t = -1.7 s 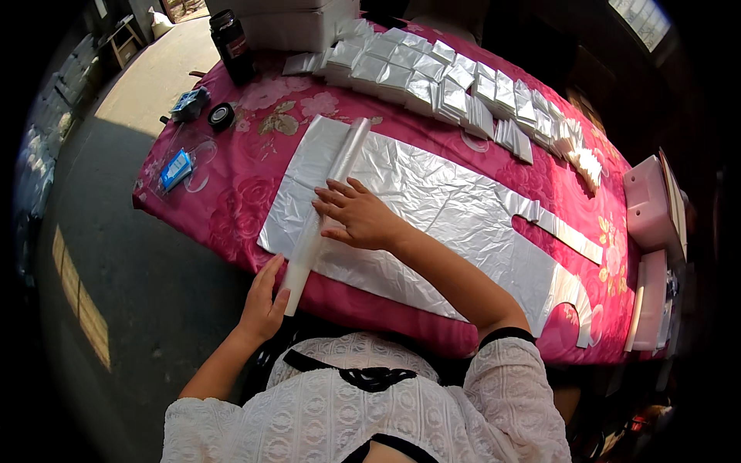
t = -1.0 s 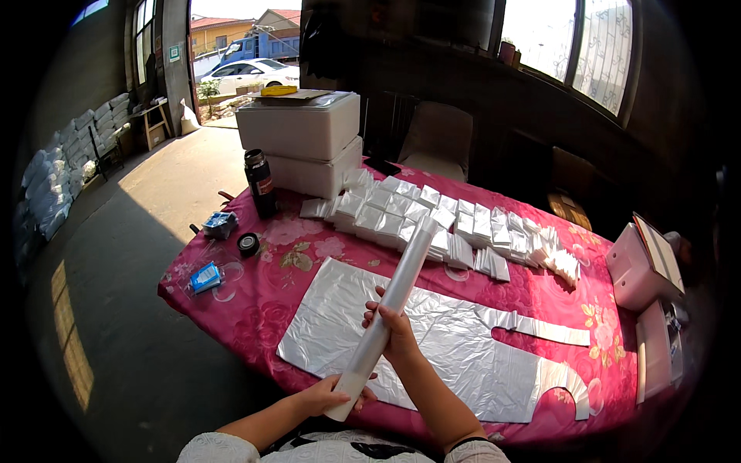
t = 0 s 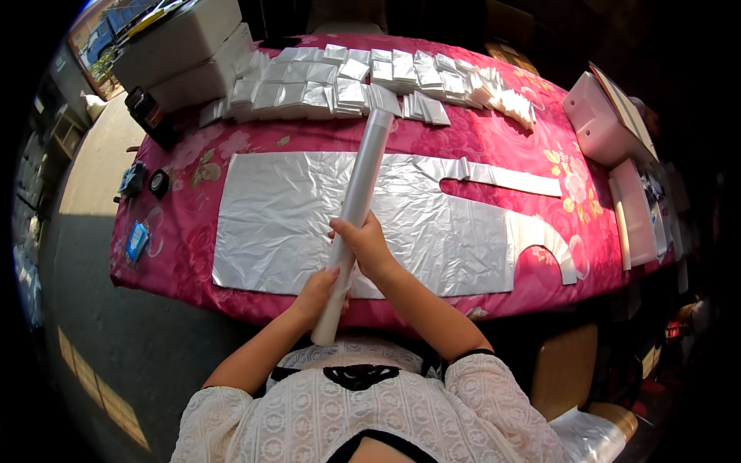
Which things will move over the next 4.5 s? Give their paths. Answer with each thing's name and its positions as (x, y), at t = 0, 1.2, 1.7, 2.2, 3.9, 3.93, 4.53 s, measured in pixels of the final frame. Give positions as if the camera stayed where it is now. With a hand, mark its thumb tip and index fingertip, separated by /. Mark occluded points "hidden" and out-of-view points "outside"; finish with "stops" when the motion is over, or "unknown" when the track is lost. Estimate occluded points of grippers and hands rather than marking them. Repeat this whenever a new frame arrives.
white plastic tube: (352, 226) (297, 326) (357, 252) (365, 182) stops
thin white plastic apron: (360, 194) (398, 214) (365, 235) (364, 223) (360, 253) (360, 253) (359, 227)
left hand: (338, 266)/(352, 274) (266, 377)/(276, 367) (337, 274)/(342, 241) (369, 334)/(371, 285) (338, 315)/(348, 301) (340, 311)/(351, 294) (347, 258)/(339, 223)
right hand: (333, 219)/(344, 209) (445, 154)/(446, 159) (387, 170)/(388, 174) (375, 209)/(375, 187) (377, 284)/(356, 267) (377, 283)/(357, 266) (373, 245)/(375, 251)

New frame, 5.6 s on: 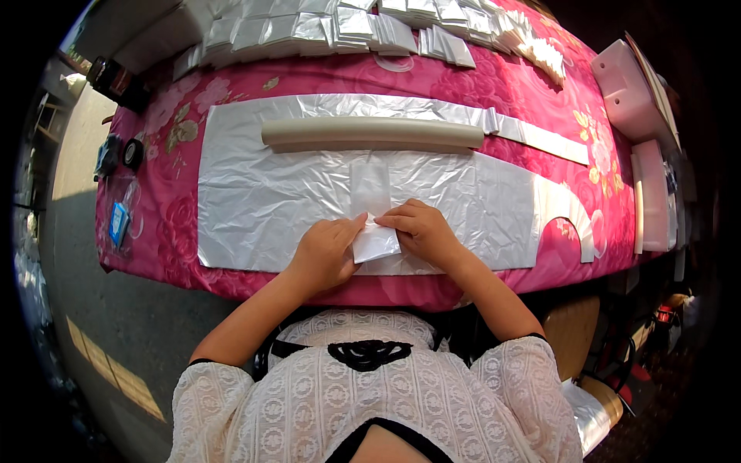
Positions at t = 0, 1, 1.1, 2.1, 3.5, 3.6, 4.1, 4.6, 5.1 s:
white plastic tube: (373, 132) (373, 132) (373, 132) (373, 132) (387, 181) (387, 190) (427, 196) (445, 196) (444, 199)
thin white plastic apron: (373, 218) (383, 195) (384, 196) hidden hidden hidden hidden hidden hidden
thin white plastic apron: (330, 189) (330, 189) (330, 189) (330, 189) (330, 189) (330, 189) (448, 195) (473, 228) (358, 196)
left hand: (355, 253)/(361, 216) (399, 231)/(377, 170) (400, 235)/(375, 168) (297, 310)/(302, 306) (384, 265)/(386, 219) (399, 270)/(399, 215) (434, 268)/(445, 219) (420, 225)/(419, 223) (278, 208)/(279, 204)
right hand: (397, 229)/(381, 220) (386, 191)/(393, 206) (385, 193)/(393, 207) (282, 319)/(270, 283) (423, 257)/(428, 225) (425, 264)/(424, 232) (570, 216)/(573, 213) (414, 302)/(415, 269) (431, 300)/(453, 295)

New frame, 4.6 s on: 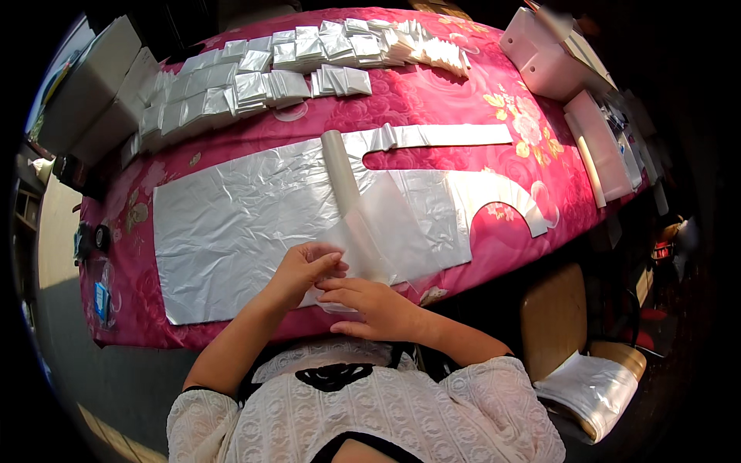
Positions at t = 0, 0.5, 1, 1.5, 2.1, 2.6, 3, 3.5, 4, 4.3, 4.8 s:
white plastic tube: (353, 220) (362, 223) (355, 226) (355, 226) (360, 226) (364, 243) (363, 240) (363, 240) (363, 240) (363, 240) (340, 253)
thin white plastic apron: (359, 243) (285, 240) (289, 240) (302, 245) (291, 227) (291, 227) (304, 213) (305, 209) (269, 228) (246, 236) (271, 234)
left hand: (334, 253)/(338, 251) (219, 267)/(220, 263) (296, 267)/(300, 275) (229, 262)/(231, 263) (282, 251)/(284, 223) (352, 256)/(343, 219) (351, 257)/(341, 221) unknown
right hand: (339, 323)/(329, 293) (370, 319)/(397, 309) (300, 283)/(314, 275) (431, 215)/(435, 220) (382, 310)/(401, 306) (377, 308)/(397, 313) (370, 136)/(361, 144) (496, 69)/(480, 54) (167, 300)/(165, 265) (301, 262)/(285, 231) (329, 277)/(312, 242)

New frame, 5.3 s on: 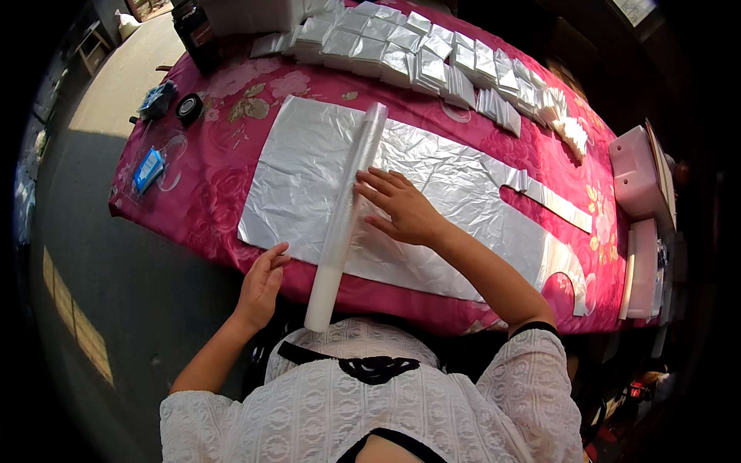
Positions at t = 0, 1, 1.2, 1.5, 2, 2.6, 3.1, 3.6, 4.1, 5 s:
white plastic tube: (345, 214) (349, 193) (375, 205) (370, 223) (351, 271) (309, 311) (401, 238) (399, 231) (511, 197) (432, 165)
thin white plastic apron: (350, 194) (361, 155) (394, 169) (391, 197) (381, 246) (446, 214) (416, 213) (419, 211) (423, 220) (413, 233)
left hand: (279, 271)/(284, 245) (334, 294)/(346, 274) (337, 291)/(365, 285) (348, 273)/(347, 271) (317, 312)/(333, 322) (273, 352)/(284, 340) (390, 258)/(403, 222) (390, 323)/(403, 274) (394, 325)/(417, 275) (381, 318)/(404, 303)
right hand: (365, 218)/(354, 187) (349, 146)/(344, 134) (381, 175)/(369, 157) (378, 192)/(380, 181) (431, 185)/(428, 189) (504, 167)/(501, 172) (460, 160)/(460, 167) (450, 187)/(455, 163) (511, 219)/(518, 198) (448, 199)/(438, 177)

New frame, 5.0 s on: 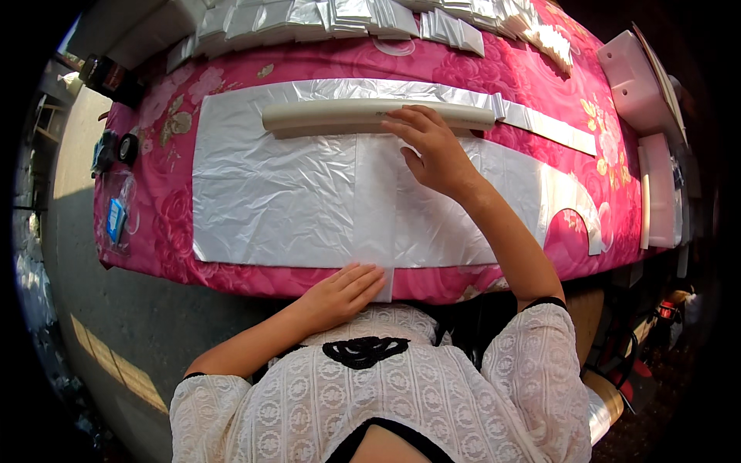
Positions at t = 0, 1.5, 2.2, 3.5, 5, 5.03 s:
thin white plastic apron: (375, 199) (378, 174) (383, 213) (394, 188) (475, 41) (470, 41)
left hand: (362, 300)/(382, 281) (377, 237)/(376, 190) (362, 252)/(377, 225) (406, 227)/(378, 158) (330, 254)/(335, 235) (328, 253)/(333, 235)
right hand: (407, 151)/(386, 129) (392, 209)/(394, 172) (402, 233)/(390, 226) (400, 202)/(411, 203) (478, 48)/(487, 50) (476, 49)/(488, 49)

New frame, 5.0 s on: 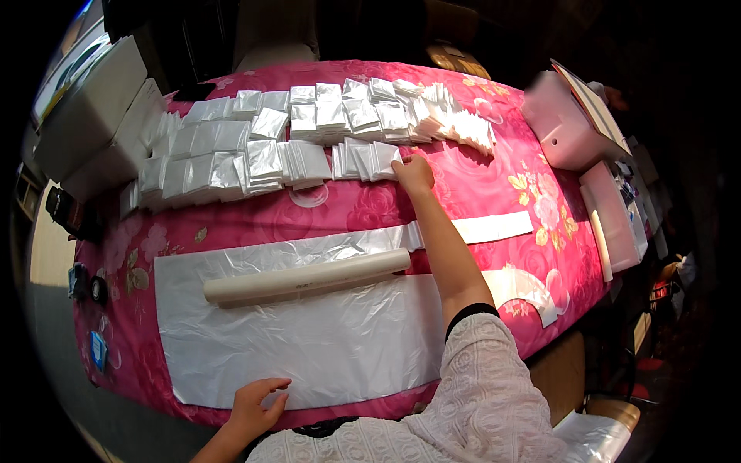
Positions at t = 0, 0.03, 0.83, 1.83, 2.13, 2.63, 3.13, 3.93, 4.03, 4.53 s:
white plastic tube: (308, 279) (308, 279) (322, 338) (357, 338) (361, 335) (386, 333) (389, 348) stops
thin white plastic apron: (318, 324) (318, 324) (318, 324) (375, 341) (296, 333) (292, 315) (300, 327) (324, 328) (322, 338) (279, 316)
left hand: (285, 397)/(286, 382) (284, 396)/(284, 382) (340, 383)/(323, 342) (351, 368)/(352, 354) (227, 359)/(230, 355) (214, 330)/(216, 326) (373, 354)/(368, 320) (374, 355)/(366, 317) (374, 354)/(365, 317) (376, 349)/(369, 314)
right hand: (393, 161)/(403, 158) (391, 162)/(404, 157) (355, 381)/(352, 352) (362, 404)/(360, 388) (375, 416)/(395, 399) (397, 414)/(407, 405) (399, 426)/(411, 419) (521, 186)/(495, 167) (456, 191)/(422, 164) (196, 377)/(190, 338)

